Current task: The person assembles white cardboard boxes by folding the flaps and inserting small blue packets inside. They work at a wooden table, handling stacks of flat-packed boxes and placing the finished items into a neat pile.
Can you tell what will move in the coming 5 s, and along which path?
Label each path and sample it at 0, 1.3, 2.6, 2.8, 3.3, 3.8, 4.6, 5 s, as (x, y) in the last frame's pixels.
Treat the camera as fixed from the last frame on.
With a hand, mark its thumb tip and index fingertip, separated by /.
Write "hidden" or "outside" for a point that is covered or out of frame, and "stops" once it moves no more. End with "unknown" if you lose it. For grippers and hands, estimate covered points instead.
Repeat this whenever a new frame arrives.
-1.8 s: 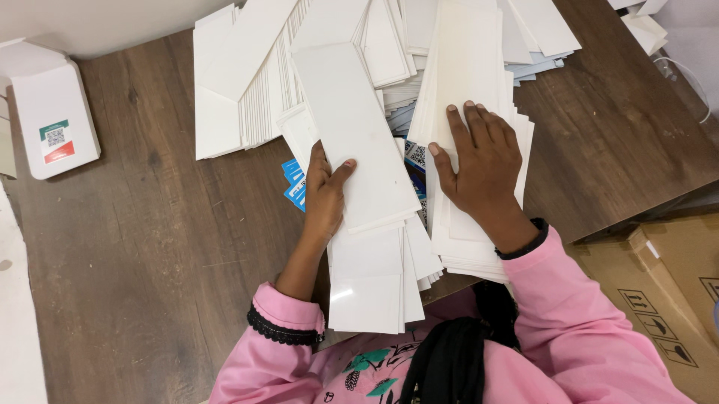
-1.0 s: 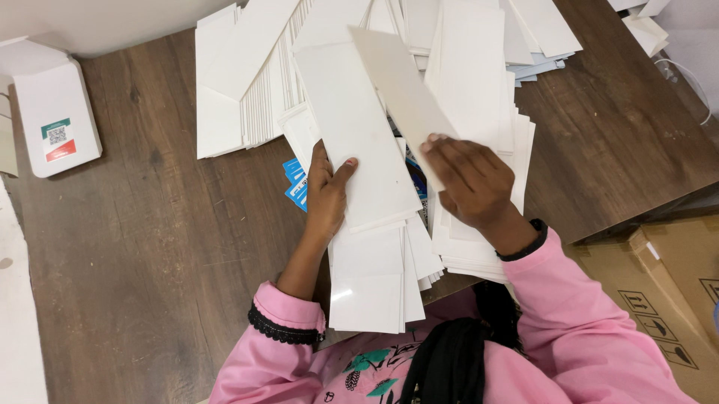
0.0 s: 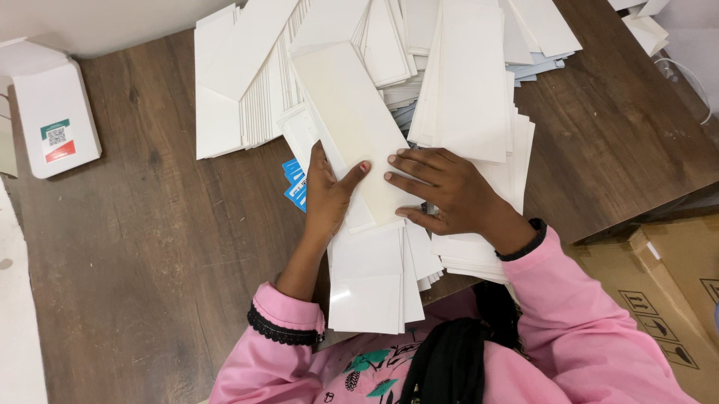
stack of flat white boxes: (352, 137) (355, 138) (357, 134) (354, 116) (361, 107) (356, 94) (317, 120) (183, 136)
cream flat box: (357, 130) (344, 136) hidden hidden hidden hidden hidden hidden
flat white box: (472, 81) (390, 125) (363, 133) hidden hidden hidden hidden hidden
left hand: (368, 163)/(342, 134) (349, 154)/(346, 138) (356, 153)/(344, 134) (351, 147)/(329, 116) (349, 165)/(322, 124) (363, 191)/(335, 160) (333, 198)/(285, 154) (215, 196)/(199, 175)
right hand: (396, 211)/(386, 176) (390, 212)/(397, 170) (396, 173)/(400, 137) (400, 175)/(409, 110) (379, 174)/(387, 109) (376, 189)/(395, 126) (355, 196)/(354, 125) (240, 195)/(233, 157)

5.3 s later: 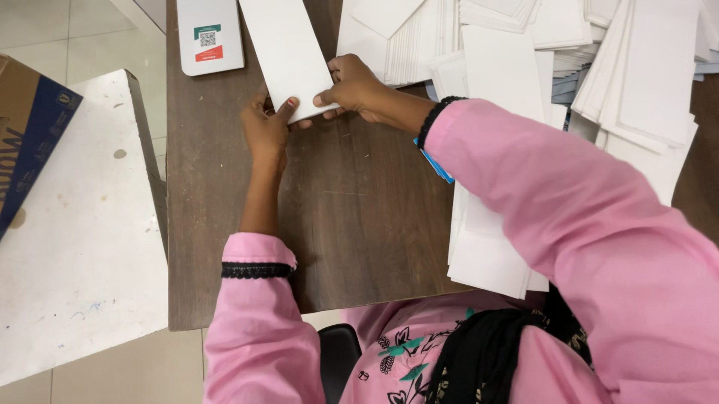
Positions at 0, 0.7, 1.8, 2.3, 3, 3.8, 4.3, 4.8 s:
stack of flat white boxes: (285, 47) (279, 39) (278, 30) (274, 28) stops
left hand: (294, 98)/(278, 79) (283, 92)/(265, 90) (284, 94)/(263, 75) (280, 92)/(256, 77) (279, 92)/(256, 76) (286, 94)/(249, 75) (307, 131)/(264, 115) (484, 106)/(471, 64)
right hand: (315, 99)/(318, 77) (301, 117)/(323, 74) (297, 91)/(317, 55) (298, 88)/(313, 59) (299, 87)/(312, 60) (309, 90)/(316, 57) (416, 132)/(397, 98) (563, 136)/(593, 76)

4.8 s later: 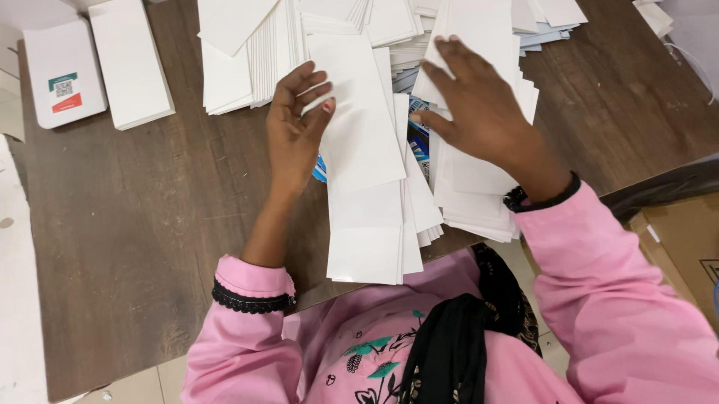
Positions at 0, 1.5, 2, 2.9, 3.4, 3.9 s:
bunch of flat white boxes: (479, 39) (482, 44) (418, 64) (375, 87) stops
left hand: (332, 102)/(313, 66) (352, 98)/(369, 91) (355, 90)/(378, 93) (373, 112)/(364, 93) (374, 110)/(365, 94) (373, 120)/(367, 99)
right hand: (416, 117)/(427, 60) (462, 96)/(457, 72) (410, 125)/(407, 112) (455, 87)/(503, 54) (438, 104)/(475, 83) (431, 112)/(467, 67)

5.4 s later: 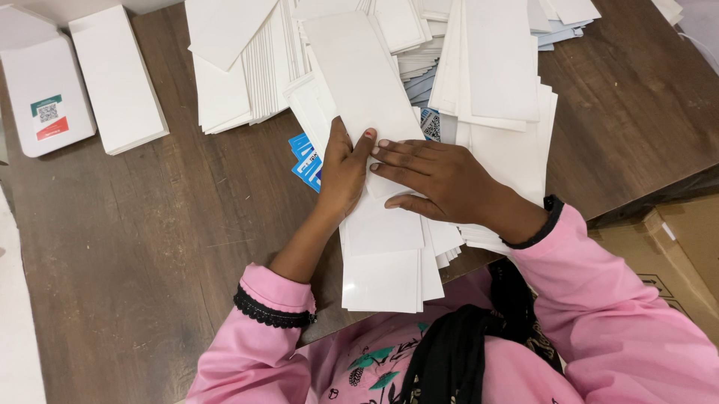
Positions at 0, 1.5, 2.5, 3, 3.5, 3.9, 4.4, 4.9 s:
flat white box: (501, 47) (477, 53) (365, 99) (369, 102) (367, 102) (368, 102) (370, 102) hidden
flat white box: hidden hidden (495, 52) (495, 52) (487, 55) (483, 59) (478, 59) (389, 98)
left hand: (371, 130)/(368, 123) (375, 137)/(339, 99) (376, 138)/(339, 97) (375, 138)/(337, 98) (375, 138)/(339, 98) (375, 139)/(339, 100) (377, 137)/(340, 97) (359, 121)/(338, 97)
right hand: (387, 204)/(377, 167) (463, 105)/(465, 83) (400, 166)/(404, 132) (438, 126)/(471, 82) (444, 128)/(469, 89) (431, 126)/(460, 95) (456, 114)/(449, 86) (401, 174)/(386, 157)

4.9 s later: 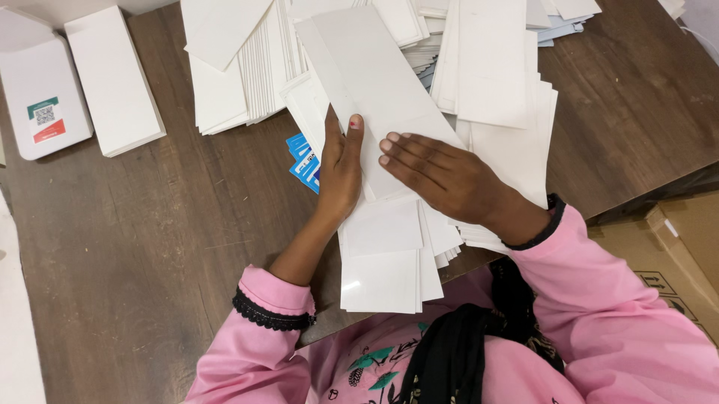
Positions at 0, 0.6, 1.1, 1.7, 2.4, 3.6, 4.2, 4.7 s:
flat white box: (388, 95) (362, 96) (366, 93) (365, 94) (365, 93) hidden hidden hidden
flat white box: (492, 50) (492, 50) (492, 50) (489, 52) (448, 57) (365, 96) stops
left hand: (358, 118)/(337, 94) (370, 131)/(340, 94) stops
right hand: (400, 172)/(384, 155) (394, 167)/(412, 123) (440, 118)/(480, 77) (452, 126)/(463, 86) (463, 112)/(461, 89) (421, 130)/(444, 91) (447, 120)/(461, 88) (475, 103)/(458, 77)

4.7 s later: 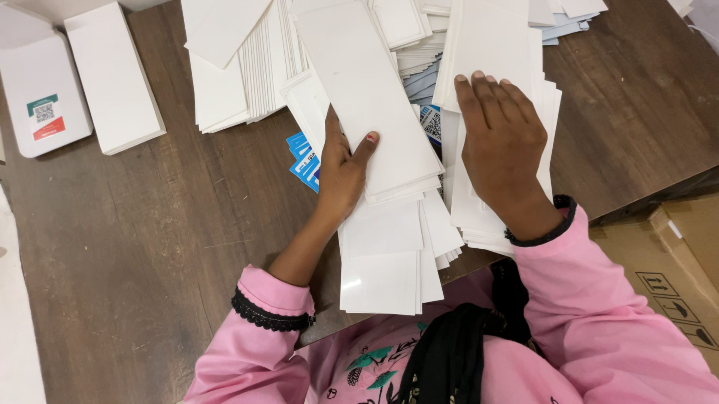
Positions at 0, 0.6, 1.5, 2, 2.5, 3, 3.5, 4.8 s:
flat white box: (491, 47) (375, 87) (370, 90) (370, 90) (370, 89) hidden hidden hidden
flat white box: hidden (495, 42) (495, 42) (494, 48) (465, 50) (380, 81) stops
right hand: (479, 103)/(462, 77) (398, 183)/(376, 156) (436, 125)/(474, 78) (447, 125)/(474, 81) (462, 112)/(462, 83) (396, 180)/(385, 145) (397, 180)/(396, 125) (451, 125)/(474, 82)

